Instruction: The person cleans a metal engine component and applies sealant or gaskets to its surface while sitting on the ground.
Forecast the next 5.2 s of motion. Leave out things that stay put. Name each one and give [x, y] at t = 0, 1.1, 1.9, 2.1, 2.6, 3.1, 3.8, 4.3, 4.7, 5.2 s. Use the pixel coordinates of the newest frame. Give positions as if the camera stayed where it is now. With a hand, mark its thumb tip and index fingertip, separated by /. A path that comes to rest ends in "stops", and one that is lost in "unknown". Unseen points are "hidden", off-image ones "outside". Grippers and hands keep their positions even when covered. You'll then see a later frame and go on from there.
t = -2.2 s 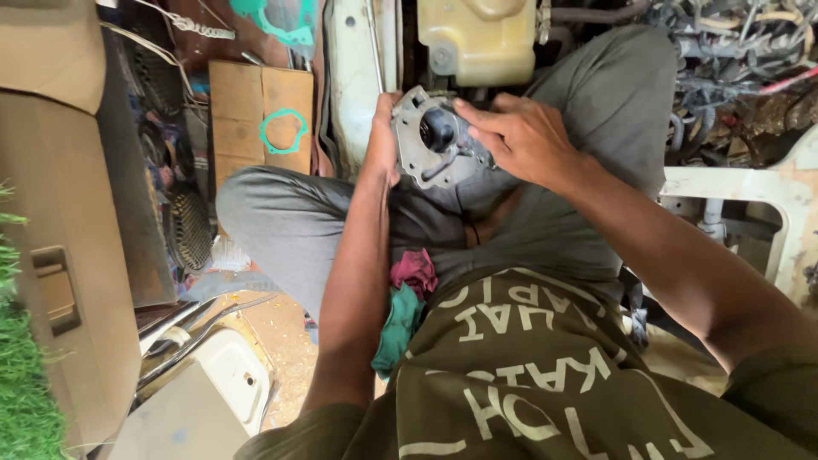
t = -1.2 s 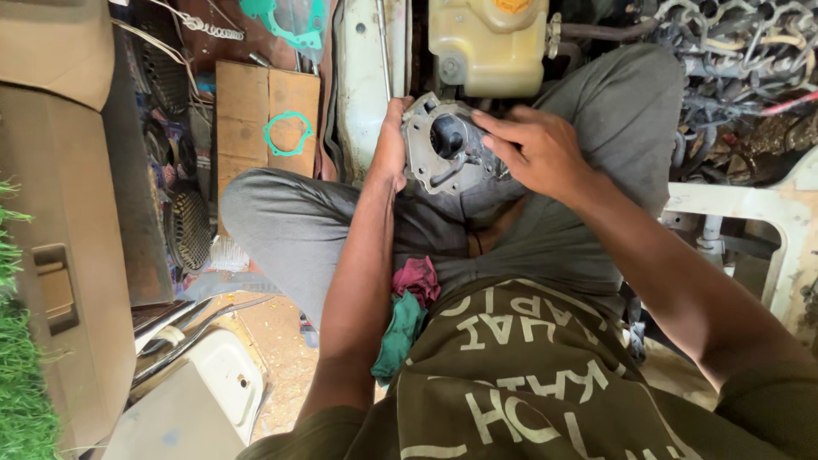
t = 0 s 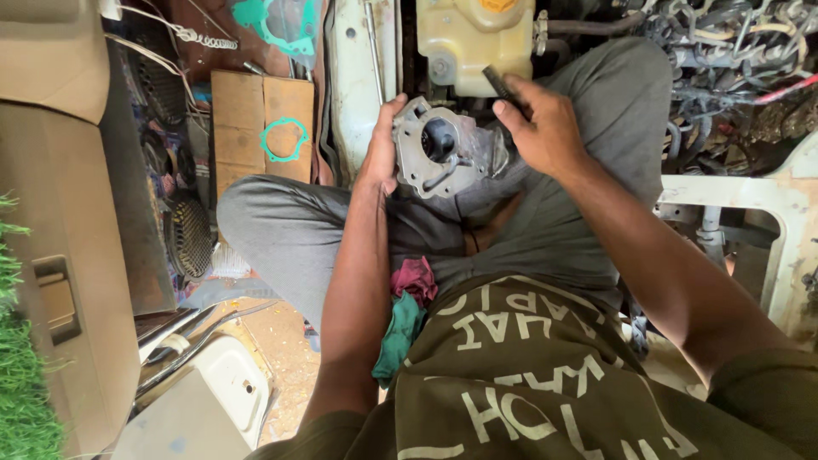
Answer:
grey cast metal engine housing: [441, 148] [447, 167] [467, 199] [463, 194] [445, 196] [439, 196] [446, 201] [449, 208] stops
flat dark metal scraper blade: [504, 89] [484, 169] [541, 211] [535, 204] [525, 193] [519, 194] [501, 189] [503, 194] [505, 167] [505, 151]
left hand: [395, 100]/[418, 100] [421, 125]/[444, 128] [442, 159]/[462, 162] [438, 156]/[457, 161] [411, 153]/[434, 155] [412, 154]/[434, 160] [417, 163]/[439, 171] [420, 165]/[440, 170] [421, 167]/[443, 171] [426, 170]/[444, 171]
right hand: [498, 110]/[502, 84] [486, 181]/[479, 165] [531, 217]/[533, 195] [524, 207]/[525, 186] [513, 196]/[517, 170] [511, 201]/[512, 177] [504, 204]/[503, 180] [503, 199]/[504, 175] [480, 176]/[486, 157] [493, 151]/[500, 156]

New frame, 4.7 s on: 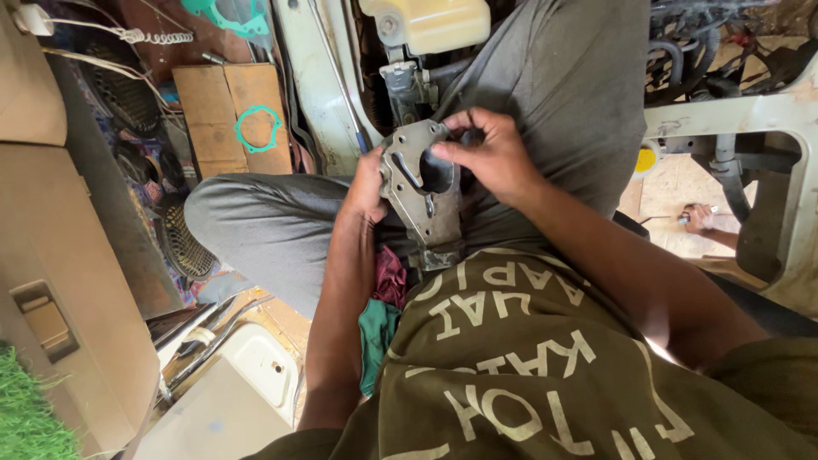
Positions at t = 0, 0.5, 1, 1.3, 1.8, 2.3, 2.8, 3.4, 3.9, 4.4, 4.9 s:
grey cast metal engine housing: [424, 184] [425, 186] [411, 186] [413, 189] [419, 188] [424, 187] [425, 189] [422, 187] [415, 184] [435, 182] [438, 167]
flat dark metal scraper blade: [463, 133] [463, 113] [484, 151] [477, 151] [473, 149] [478, 151] [479, 155] [488, 153] [488, 159] [451, 62] [468, 49]
left hand: [385, 144]/[410, 144] [390, 146]/[411, 144] [373, 146]/[391, 144] [377, 148]/[397, 146] [383, 146]/[400, 147] [393, 155]/[405, 149] [390, 150]/[406, 152] [390, 152]/[402, 150] [375, 151]/[394, 147] [393, 141]/[423, 140] [389, 167]/[411, 130]
right hand: [436, 147]/[442, 124] [450, 116]/[458, 120] [466, 152]/[465, 124] [461, 153]/[459, 124] [459, 148]/[456, 121] [469, 154]/[468, 128] [464, 157]/[461, 131] [471, 158]/[469, 131] [499, 162]/[470, 130] [457, 93]/[451, 99] [470, 77]/[459, 73]

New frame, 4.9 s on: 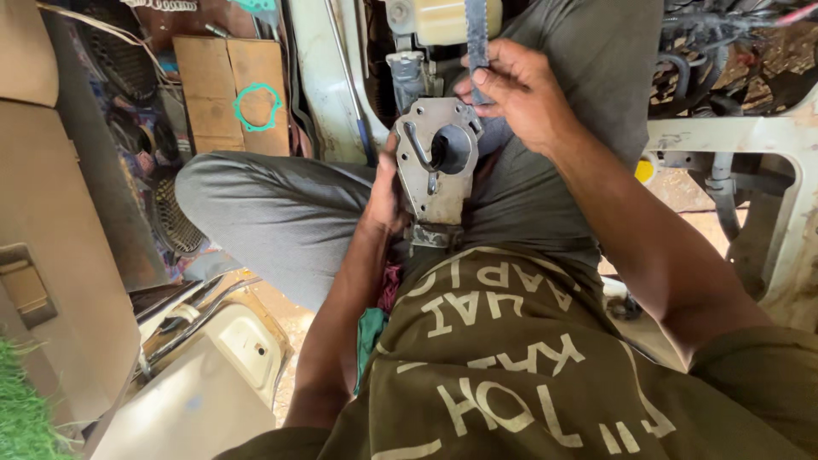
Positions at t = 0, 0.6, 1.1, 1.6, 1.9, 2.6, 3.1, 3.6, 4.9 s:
grey cast metal engine housing: [437, 162] [417, 163] [411, 158] [416, 161] [415, 162] [418, 155] [415, 104] [460, 109] outside
flat dark metal scraper blade: [477, 45] [466, 44] [456, 60] [459, 63] [452, 68] [459, 56] outside outside outside
left hand: [388, 158]/[412, 123] [385, 123]/[417, 132] [376, 122]/[410, 120] [380, 128]/[415, 126] [379, 131]/[413, 130] [378, 135]/[409, 132] [381, 101]/[404, 102] [404, 67]/[450, 78] outside
right hand: [476, 73]/[466, 68] [464, 85]/[458, 69] [457, 100]/[458, 92] [460, 107]/[460, 103] [461, 112]/[464, 107] [462, 101]/[468, 98] [476, 30]/[482, 19] [536, 47]/[533, 36] outside

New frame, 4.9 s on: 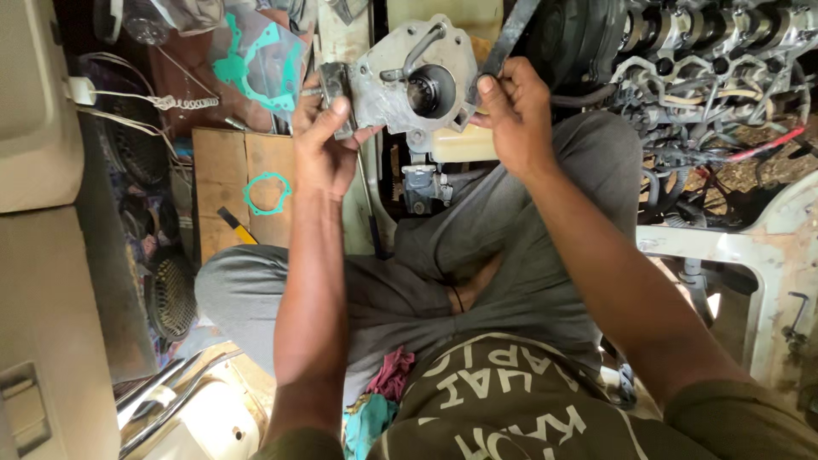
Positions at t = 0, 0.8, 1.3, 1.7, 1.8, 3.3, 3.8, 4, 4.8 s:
grey cast metal engine housing: [409, 82] [401, 77] [401, 72] [398, 68] [399, 67] [399, 65] [401, 61] [397, 64] [406, 67]
flat dark metal scraper blade: [509, 38] [498, 22] [499, 29] [503, 36] [506, 35] [511, 31] [509, 28] [511, 41] [518, 38]
left hand: [340, 104]/[332, 61] [360, 94]/[341, 79] [360, 92]/[341, 74] [359, 90]/[339, 70] [359, 90]/[340, 70] [358, 90]/[341, 72] [360, 88]/[340, 69] [360, 89]/[339, 69] [365, 94]/[344, 71]
right hand: [483, 78]/[486, 78] [476, 71]/[480, 66] [480, 64]/[486, 68] [480, 74]/[487, 78] [480, 73]/[489, 79] [484, 57]/[484, 64] [480, 67]/[479, 72] [478, 70]/[477, 74] [487, 72]/[484, 76]

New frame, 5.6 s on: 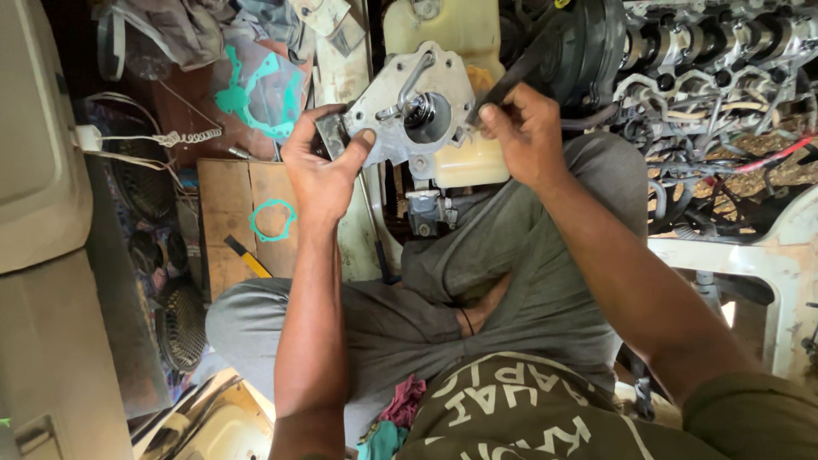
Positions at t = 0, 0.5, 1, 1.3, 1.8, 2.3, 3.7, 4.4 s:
flat dark metal scraper blade: [514, 77] [516, 78] [513, 78] [514, 79] [508, 81] [504, 82] [502, 123] hidden
left hand: [367, 132]/[346, 110] [366, 133]/[345, 110] [365, 135]/[346, 114] [368, 137]/[346, 116] [386, 130]/[360, 104] [374, 138]/[352, 116] [373, 134]/[349, 114] [379, 118]/[347, 88]
right hand: [483, 107]/[487, 112] [488, 108]/[490, 113] [481, 108]/[485, 113] [483, 104]/[484, 110] [492, 101]/[504, 117] [477, 106]/[485, 117] [489, 120]/[495, 123] [319, 226]/[307, 205]

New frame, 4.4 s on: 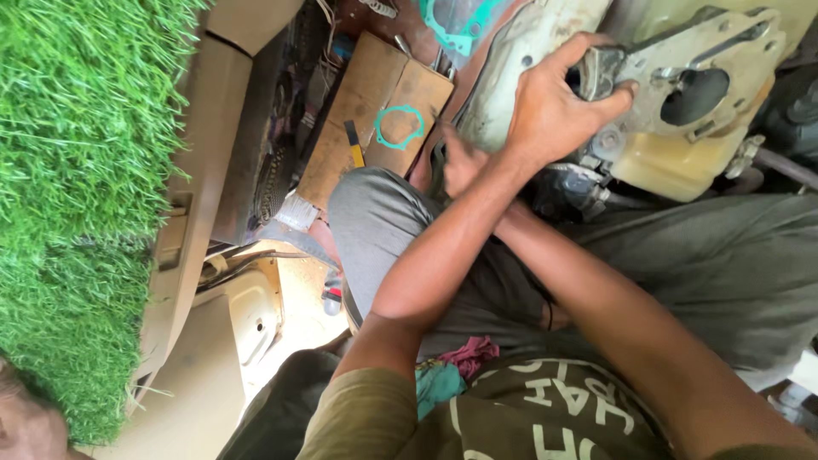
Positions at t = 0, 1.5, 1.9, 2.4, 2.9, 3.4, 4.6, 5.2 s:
grey cast metal engine housing: [684, 77] [644, 78] [646, 77] [648, 79] [646, 78] [644, 81] [643, 78] [653, 83]
flat dark metal scraper blade: hidden [768, 102] [778, 96] [783, 102] [757, 120] [764, 115] [773, 111] [751, 120]
left hand: [631, 87]/[614, 41] [594, 91]/[586, 62] [594, 90]/[585, 64] [595, 91]/[586, 61] [592, 90]/[584, 63] [590, 94]/[580, 68] [590, 92]/[581, 64] [599, 93]/[587, 65]
right hand: [450, 166]/[450, 140] [731, 108]/[745, 113] [726, 108]/[740, 110] [722, 111]/[734, 120] [712, 123]/[723, 135] [714, 122]/[725, 131] [727, 115]/[737, 132] [715, 123]/[729, 135]

